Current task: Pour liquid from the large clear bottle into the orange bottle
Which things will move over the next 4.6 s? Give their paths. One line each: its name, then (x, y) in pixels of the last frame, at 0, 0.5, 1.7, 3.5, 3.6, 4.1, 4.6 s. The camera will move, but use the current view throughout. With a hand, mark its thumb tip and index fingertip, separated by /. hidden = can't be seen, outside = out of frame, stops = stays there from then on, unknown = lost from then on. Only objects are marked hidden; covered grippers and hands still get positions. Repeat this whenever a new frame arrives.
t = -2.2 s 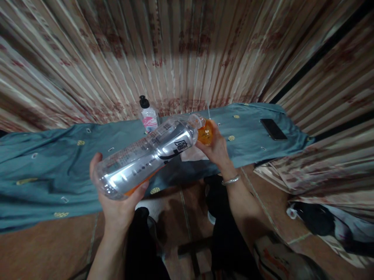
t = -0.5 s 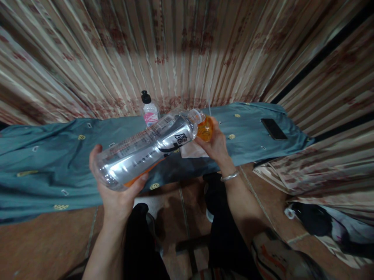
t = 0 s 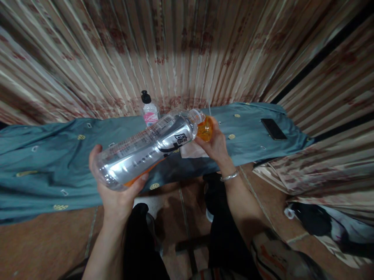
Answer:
large clear bottle with silver label: (148, 150) (148, 150) (152, 149) (156, 141) (156, 141) (155, 141) (154, 143)
left hand: (150, 180)/(99, 146) (150, 179)/(99, 145) (154, 176)/(107, 144) (152, 161)/(118, 143) (152, 162)/(117, 144) (150, 163)/(114, 145) (149, 164)/(114, 146)

